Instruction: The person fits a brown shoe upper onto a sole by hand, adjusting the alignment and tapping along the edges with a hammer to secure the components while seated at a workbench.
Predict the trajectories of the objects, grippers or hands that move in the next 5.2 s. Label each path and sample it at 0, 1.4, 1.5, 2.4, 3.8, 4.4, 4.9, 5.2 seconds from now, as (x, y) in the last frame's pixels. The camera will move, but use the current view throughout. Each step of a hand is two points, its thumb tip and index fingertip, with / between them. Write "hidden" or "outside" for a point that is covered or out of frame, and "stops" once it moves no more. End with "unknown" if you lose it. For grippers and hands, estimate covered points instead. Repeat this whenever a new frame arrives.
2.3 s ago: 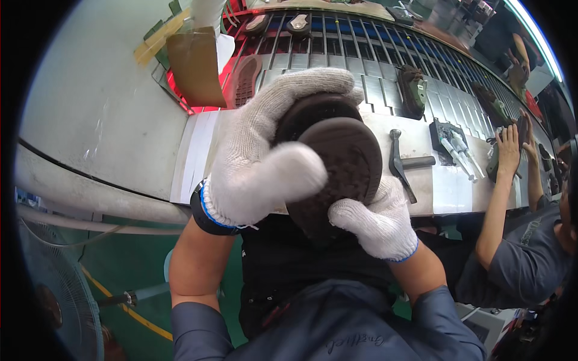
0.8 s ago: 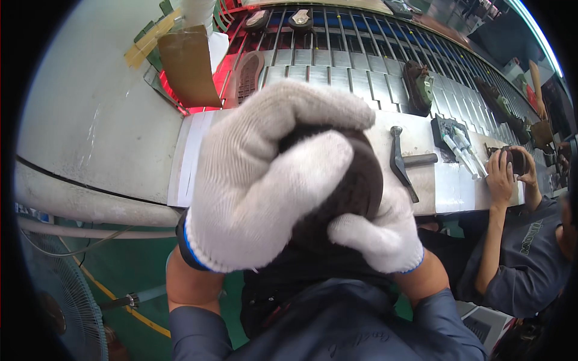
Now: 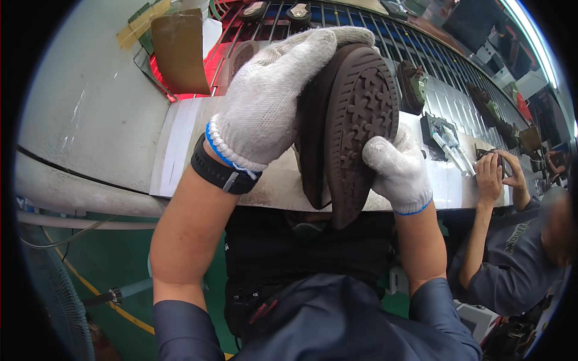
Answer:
brown leather shoe upper: (312, 126) (314, 151) (306, 160) (275, 158) (273, 156) stops
dark brown rubber sole: (359, 126) (359, 133) (349, 139) (273, 201) (262, 199) (270, 191) (274, 185) (275, 186)
left hand: (332, 41)/(361, 34) (355, 69)/(355, 33) (338, 103)/(339, 39) (238, 196)/(226, 139) (237, 203)/(235, 176) (252, 191)/(246, 176) (265, 194)/(254, 167) (257, 181)/(254, 166)
right hand: (367, 142)/(343, 113) (367, 130)/(345, 107) (358, 152)/(338, 126) (291, 220)/(294, 194) (301, 190)/(297, 176) (303, 190)/(301, 171) (302, 193)/(302, 172) (299, 187)/(303, 170)

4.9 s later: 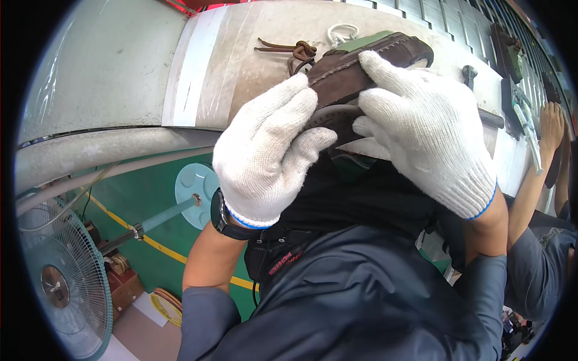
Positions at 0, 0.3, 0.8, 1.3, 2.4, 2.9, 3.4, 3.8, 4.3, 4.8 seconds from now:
brown leather shoe upper: (348, 74) (347, 73) (348, 76) (341, 79) outside outside (465, 49) (299, 101) (257, 147) (293, 139)
dark brown rubber sole: (339, 119) (340, 121) (344, 127) (373, 126) (458, 37) (456, 39) (457, 99) (318, 188) (234, 229) (308, 178)
left hand: (323, 130)/(313, 90) (314, 111)/(312, 89) (320, 113)/(313, 90) (429, 48)/(414, 16) unknown
right hand: (374, 136)/(382, 109) (372, 128)/(384, 106) (378, 128)/(388, 108) (466, 134)/(473, 109) (400, 110)/(509, 37) (402, 126)/(503, 40) (384, 154)/(432, 101) (361, 194)/(417, 120) (290, 212)/(264, 189) (355, 161)/(362, 115)

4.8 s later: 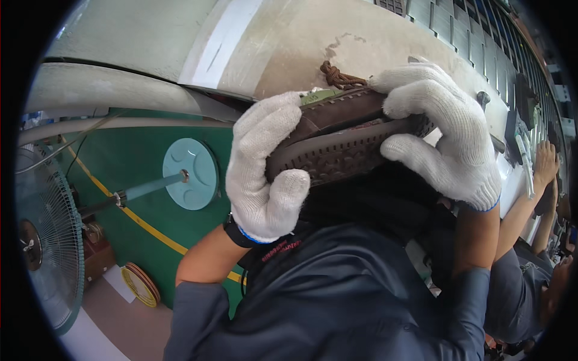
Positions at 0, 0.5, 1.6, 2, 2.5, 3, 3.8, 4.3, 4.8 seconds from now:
brown leather shoe upper: (336, 113) (336, 122) (353, 114) (374, 115) (380, 116) (397, 111) (409, 111) (407, 106) (417, 104)
dark brown rubber sole: (343, 152) (335, 155) (354, 146) (382, 139) (389, 136) (412, 133) (418, 135) (417, 128) (427, 126)
left hand: (295, 170)/(285, 104) (329, 170)/(311, 114) (328, 154)/(316, 129) (355, 147)/(335, 123) (366, 148)/(339, 127) (369, 145)/(345, 127) (372, 157)/(345, 129) (380, 154)/(363, 125) (393, 149)/(390, 112)
right hand: (384, 146)/(397, 107) (377, 146)/(385, 125) (390, 136)/(399, 93) (403, 140)/(416, 115) (401, 142)/(414, 122) (406, 150)/(417, 89) (453, 131)/(431, 82) (445, 93)/(434, 66) (442, 70)/(452, 49)

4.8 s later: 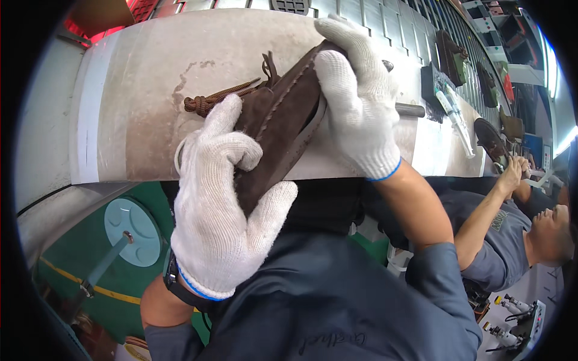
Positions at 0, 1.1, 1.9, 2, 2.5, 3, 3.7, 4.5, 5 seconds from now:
brown leather shoe upper: (282, 122) (281, 122) (224, 110) (208, 92) (271, 154) (270, 153) (270, 163) stops
dark brown rubber sole: (303, 144) (298, 148) (247, 151) (229, 131) (304, 147) (308, 166) (307, 183) (307, 164) (307, 167)
left hand: (271, 184)/(246, 152) (272, 177)/(246, 149) (207, 239)/(175, 166) (160, 229)/(130, 140) (271, 27)/(276, 21) (275, 29)/(275, 33) (289, 40)/(285, 42) stops
right hand: (311, 59)/(325, 23) (295, 105)/(319, 36) (260, 30)/(297, 40) (262, 21)/(289, 34) (322, 108)/(321, 96) (293, 136)/(319, 119) (299, 131)/(322, 125) (309, 114)/(320, 112) (290, 111)/(322, 115)

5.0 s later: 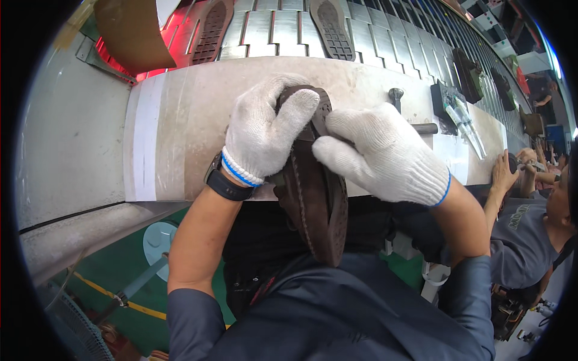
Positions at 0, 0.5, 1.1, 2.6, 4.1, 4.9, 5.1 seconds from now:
brown leather shoe upper: (307, 180) (304, 187) (303, 181) (302, 166) (300, 172) (319, 162) (319, 165)
dark brown rubber sole: (336, 185) (334, 193) (333, 185) (331, 164) (325, 164) (346, 161) (346, 165)
metal cobbler's hammer: (414, 126) (414, 126) (414, 126) (414, 126) (414, 126) (397, 158) (407, 220)
left hand: (313, 90)/(310, 88) (320, 101)/(311, 89) (322, 96)/(314, 86) (317, 73)/(303, 57) (312, 75)/(299, 61) (320, 64)/(305, 61) (324, 69)/(311, 65)
right hand: (320, 143)/(345, 143) (319, 149)/(344, 144) (321, 167)/(342, 152) (322, 145)/(319, 104) (321, 218)/(325, 111) (409, 150)/(389, 129) (387, 202)/(393, 182)

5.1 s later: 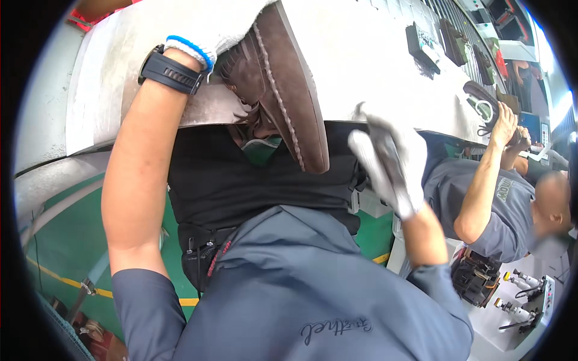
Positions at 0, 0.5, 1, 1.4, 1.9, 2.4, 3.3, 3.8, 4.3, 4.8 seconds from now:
brown leather shoe upper: (278, 90) (272, 93) (272, 85) (272, 83) (270, 83) (268, 80) (278, 81) (275, 80) (262, 20) outside
dark brown rubber sole: (311, 90) (304, 94) (301, 81) (301, 79) (298, 79) (295, 78) (304, 69) (301, 72) (306, 12) outside
metal cobbler's hammer: (387, 155) (394, 202) (400, 153) (391, 130) (394, 95) (406, 30) outside outside outside (561, 120)
left hand: outside outside outside outside outside outside (240, 9)/outside (236, 11)/outside outside unknown
right hand: (360, 136)/(367, 111) (348, 205)/(353, 168) (342, 175)/(338, 126) (355, 161)/(348, 118) (341, 127)/(317, 92) (364, 42)/(338, 25) outside outside outside unknown

